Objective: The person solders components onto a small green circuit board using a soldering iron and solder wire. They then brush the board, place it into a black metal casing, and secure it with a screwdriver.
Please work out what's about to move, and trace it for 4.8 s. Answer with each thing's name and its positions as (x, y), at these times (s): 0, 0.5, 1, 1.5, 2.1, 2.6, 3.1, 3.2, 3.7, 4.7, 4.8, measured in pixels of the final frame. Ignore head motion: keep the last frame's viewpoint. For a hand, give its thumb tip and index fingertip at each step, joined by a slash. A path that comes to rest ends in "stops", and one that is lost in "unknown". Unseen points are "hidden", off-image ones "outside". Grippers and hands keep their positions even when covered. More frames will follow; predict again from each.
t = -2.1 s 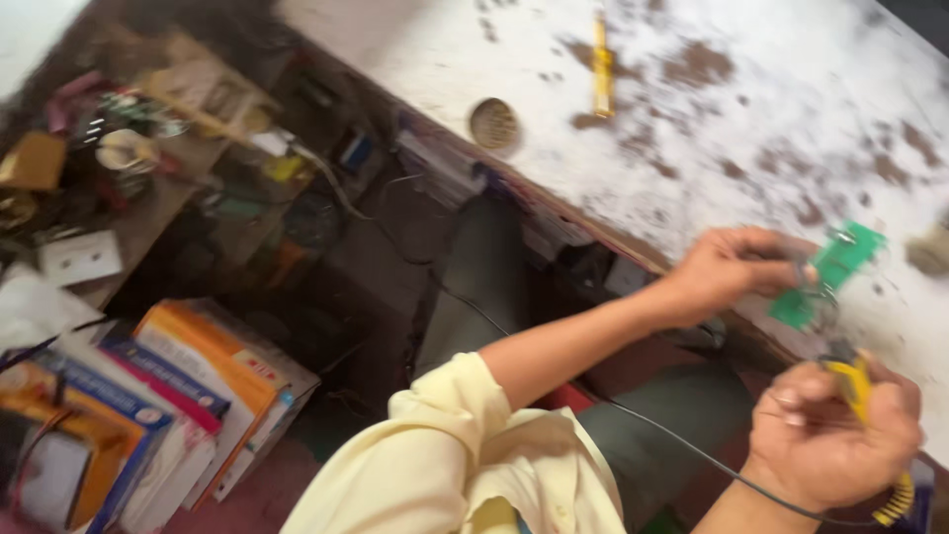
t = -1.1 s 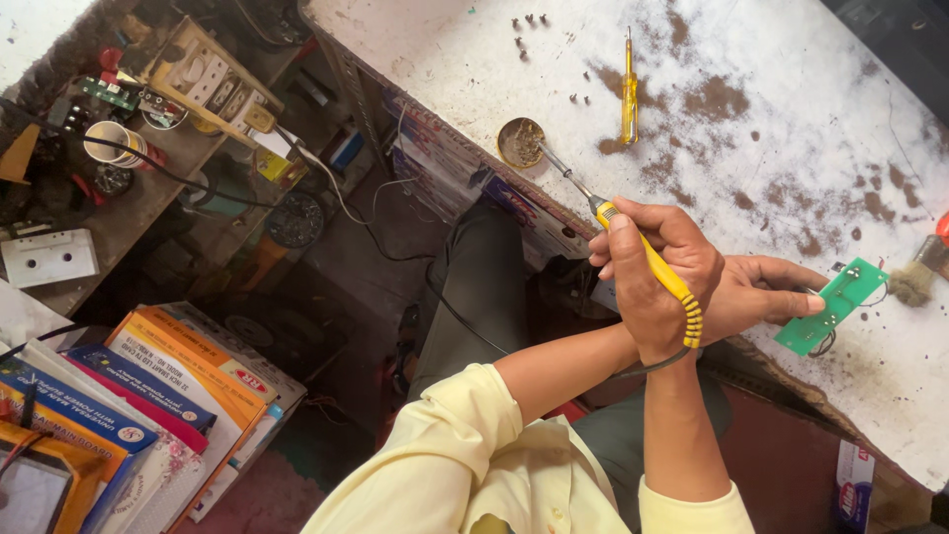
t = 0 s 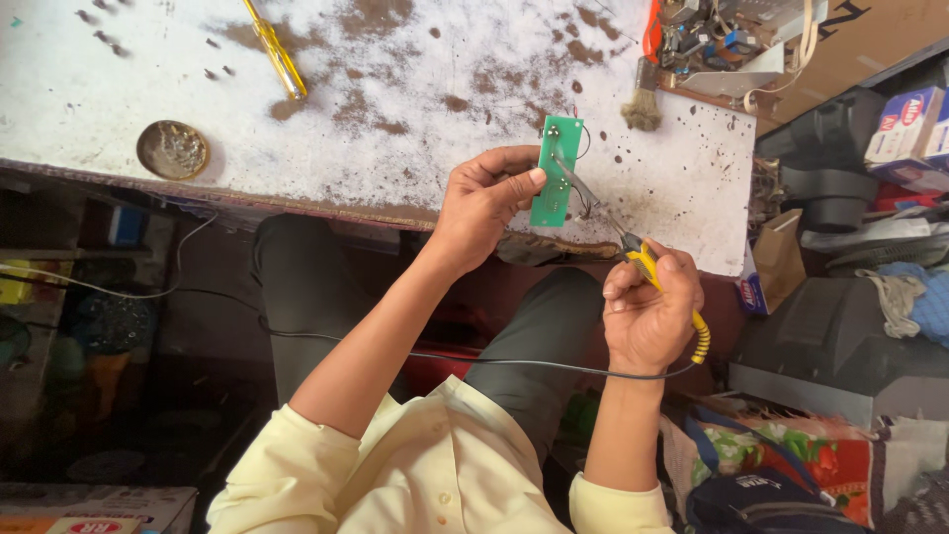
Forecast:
small green circuit board: (556, 171) (554, 171) (553, 172) (554, 171) (553, 169) (518, 154) (509, 152) (511, 152) (511, 153) (531, 167) (532, 167)
yellow soldering iron: (642, 258) (643, 257) (643, 258) (639, 262) (645, 280) (776, 327) (741, 298) (741, 296) (741, 295) (624, 267) (623, 267)
left hand: (537, 175)/(547, 155) (534, 175)/(544, 155) (537, 177)/(547, 156) (537, 177)/(546, 157) (540, 179)/(548, 157) (523, 171)/(530, 146) (522, 169)/(529, 145) (522, 169)/(529, 145) (523, 166)/(529, 143) (526, 179)/(533, 156) (525, 179)/(533, 157)
right hand: (673, 264)/(649, 247) (673, 261)/(649, 247) (674, 264)/(648, 250) (670, 267)/(643, 255) (679, 286)/(654, 271) (797, 333)/(786, 319) (754, 297)/(750, 286) (753, 296)/(749, 285) (753, 294)/(749, 282) (654, 271)/(629, 258) (651, 269)/(629, 257)

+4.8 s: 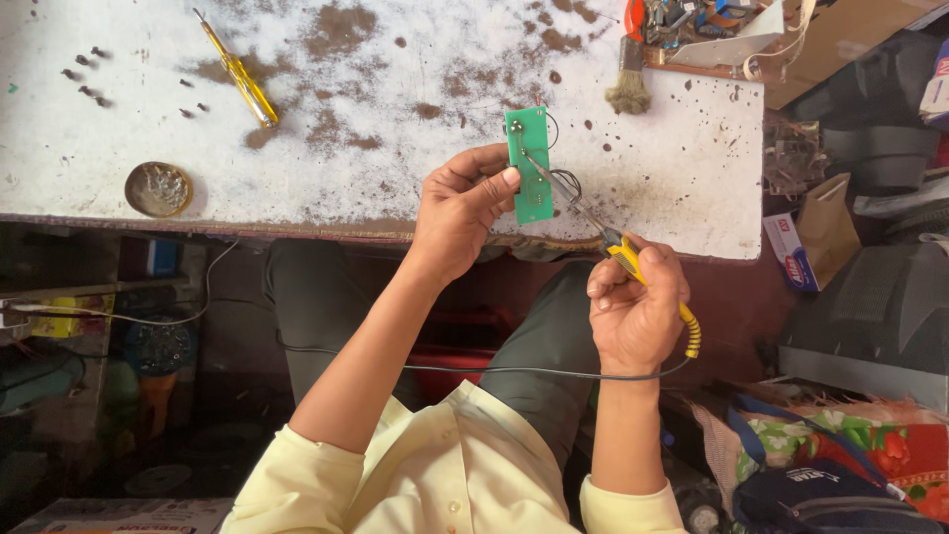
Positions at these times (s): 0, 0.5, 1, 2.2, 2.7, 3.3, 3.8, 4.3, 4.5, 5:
small green circuit board: (529, 165) (529, 166) (532, 168) (531, 166) (520, 130) (507, 131) (507, 131) (507, 131) (507, 131) (526, 121)
yellow soldering iron: (624, 255) (623, 257) (628, 252) (705, 308) (693, 294) (170, 285) outside outside outside outside
orange-handled paintbrush: (633, 37) (633, 37) (633, 37) (633, 37) (633, 37) (633, 37) (633, 37) (616, 71) (707, 65) (740, 204)
left hand: (511, 177)/(518, 154) (512, 177)/(518, 154) (513, 179)/(520, 156) (515, 177)/(522, 156) (507, 133)/(495, 99) (210, 316)/(207, 283) outside outside (29, 186)/outside (523, 116)/(502, 117)
right hand: (653, 255)/(630, 244) (654, 258)/(629, 247) (657, 252)/(633, 242) (728, 309)/(708, 300) (718, 298)/(705, 270) (201, 344)/(204, 242) unknown

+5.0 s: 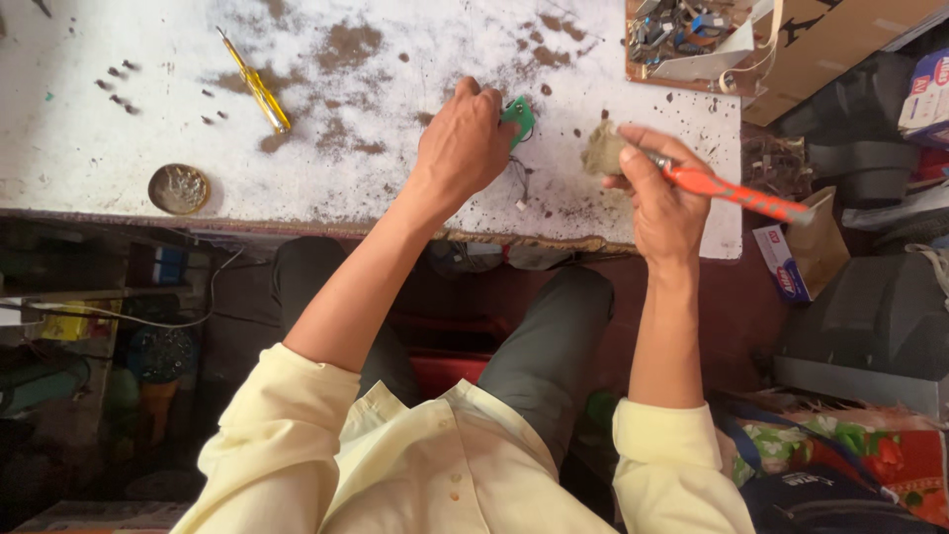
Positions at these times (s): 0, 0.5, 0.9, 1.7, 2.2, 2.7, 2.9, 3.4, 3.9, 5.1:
small green circuit board: (515, 123) (495, 161) (482, 169) (484, 160) (485, 159) (472, 149) (475, 158) (471, 154) (461, 150) (475, 146)
orange-handled paintbrush: (691, 178) (656, 190) (571, 157) (584, 142) (581, 135) (546, 187) (510, 242) (541, 183) (576, 166) (608, 81)
left hand: (511, 117)/(493, 120) (489, 137)/(490, 137) (474, 132)/(499, 126) (463, 127)/(492, 121) (470, 132)/(490, 123) (452, 127)/(477, 119) (453, 126)/(472, 117) (451, 126)/(470, 119) (432, 120)/(457, 108) (448, 135)/(461, 120)
right hand: (629, 152)/(628, 131) (589, 160)/(587, 140) (516, 131)/(518, 118) (507, 114)/(516, 95) (531, 127)/(537, 119) (486, 157)/(489, 147) (468, 188)/(470, 177) (475, 140)/(478, 135) (519, 148)/(525, 140) (477, 182)/(480, 152)

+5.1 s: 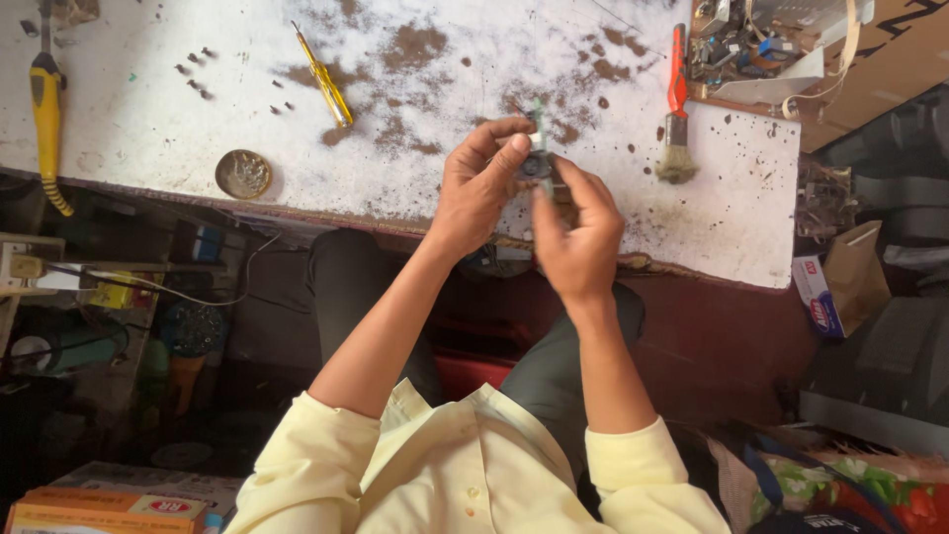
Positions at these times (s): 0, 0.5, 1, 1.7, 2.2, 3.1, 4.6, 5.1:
small green circuit board: (538, 153) (596, 169) (577, 180) (588, 193) (519, 222) (530, 279) (548, 305) (551, 277)
left hand: (516, 140)/(530, 126) (527, 152)/(533, 117) (538, 163)/(541, 141) (521, 189)/(516, 189) (512, 189)/(511, 187) (516, 263)/(518, 258) (542, 236)/(544, 243) (512, 195)/(520, 212)
right hand: (541, 190)/(547, 160) (629, 193)/(616, 181) (611, 200)/(597, 190) (623, 211)/(608, 202) (675, 153)/(674, 156) (725, 180)/(728, 167) (571, 261)/(560, 266) (602, 232)/(580, 223)

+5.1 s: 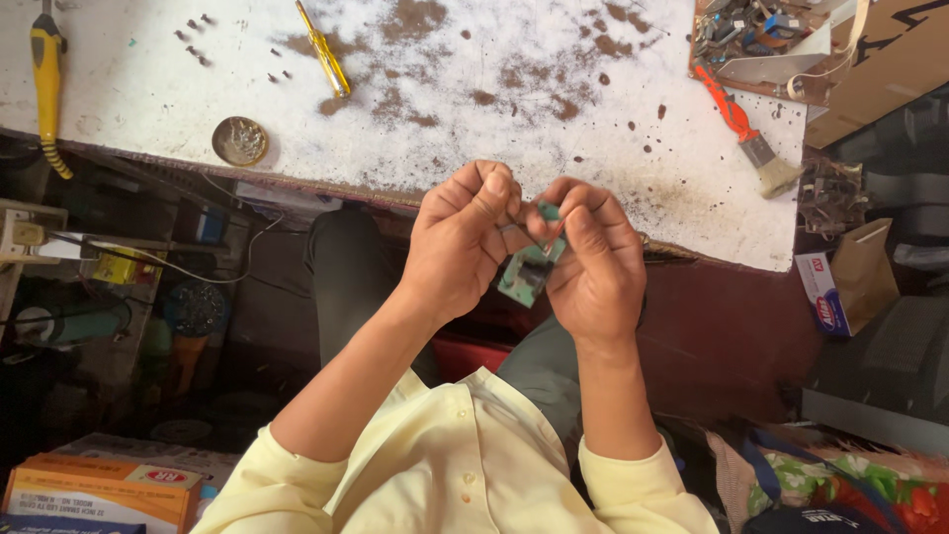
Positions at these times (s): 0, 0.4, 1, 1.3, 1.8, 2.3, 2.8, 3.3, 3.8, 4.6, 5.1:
small green circuit board: (534, 260) (546, 245) (645, 333) (682, 356) (695, 340) (722, 324) (658, 266) (632, 219) (543, 162) (460, 167) (456, 172)
black metal casing: outside outside outside outside (561, 69) (602, 158) (563, 155) (542, 149) stops
left hand: (497, 175)/(505, 193) (510, 145)/(519, 160) outside outside (517, 138)/(517, 129) (559, 243)/(568, 222) (551, 237)/(557, 208) (523, 234)/(536, 159) (496, 151)/(504, 128) (417, 153)/(416, 143) (441, 194)/(416, 156)
right hand: (586, 215)/(565, 206) (551, 260)/(541, 202) (673, 340)/(642, 299) (713, 364)/(682, 326) (732, 357)/(691, 305) (763, 345)/(724, 299) (690, 287)/(665, 237) (643, 247)/(658, 189) (567, 191)/(576, 138) (494, 155)/(479, 143) (491, 153)/(479, 147)

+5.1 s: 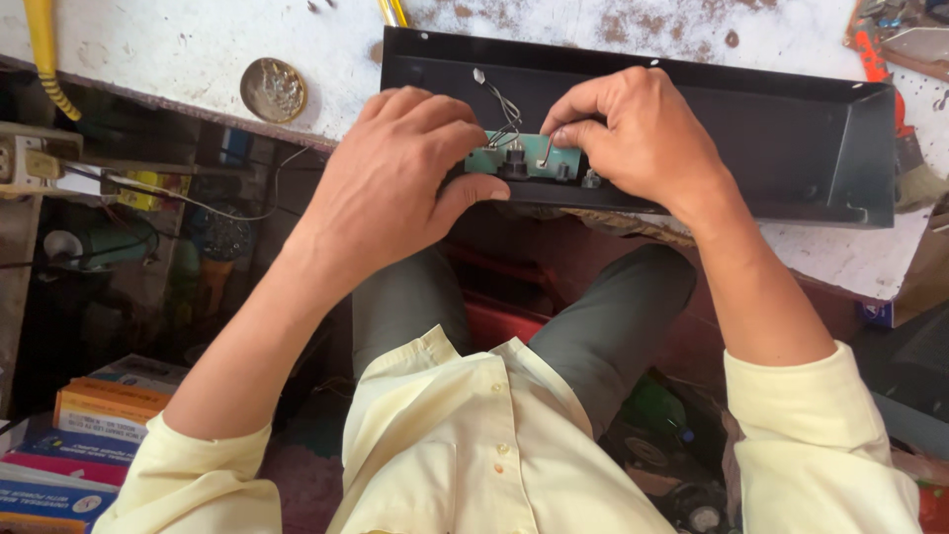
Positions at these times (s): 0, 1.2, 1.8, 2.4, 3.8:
small green circuit board: (522, 157) (496, 183) (479, 179) (471, 175) (479, 178)
black metal casing: (638, 131) (650, 168) (664, 165) (604, 133) (641, 162)
left hand: (507, 192)/(479, 139) (452, 229)/(443, 249) (468, 237)/(454, 238) (466, 238)/(474, 229) (455, 225)/(478, 195)
right hand: (563, 133)/(548, 123) (546, 168)/(530, 162) (534, 171)/(513, 161) (521, 171)/(506, 143) (590, 155)/(593, 146)

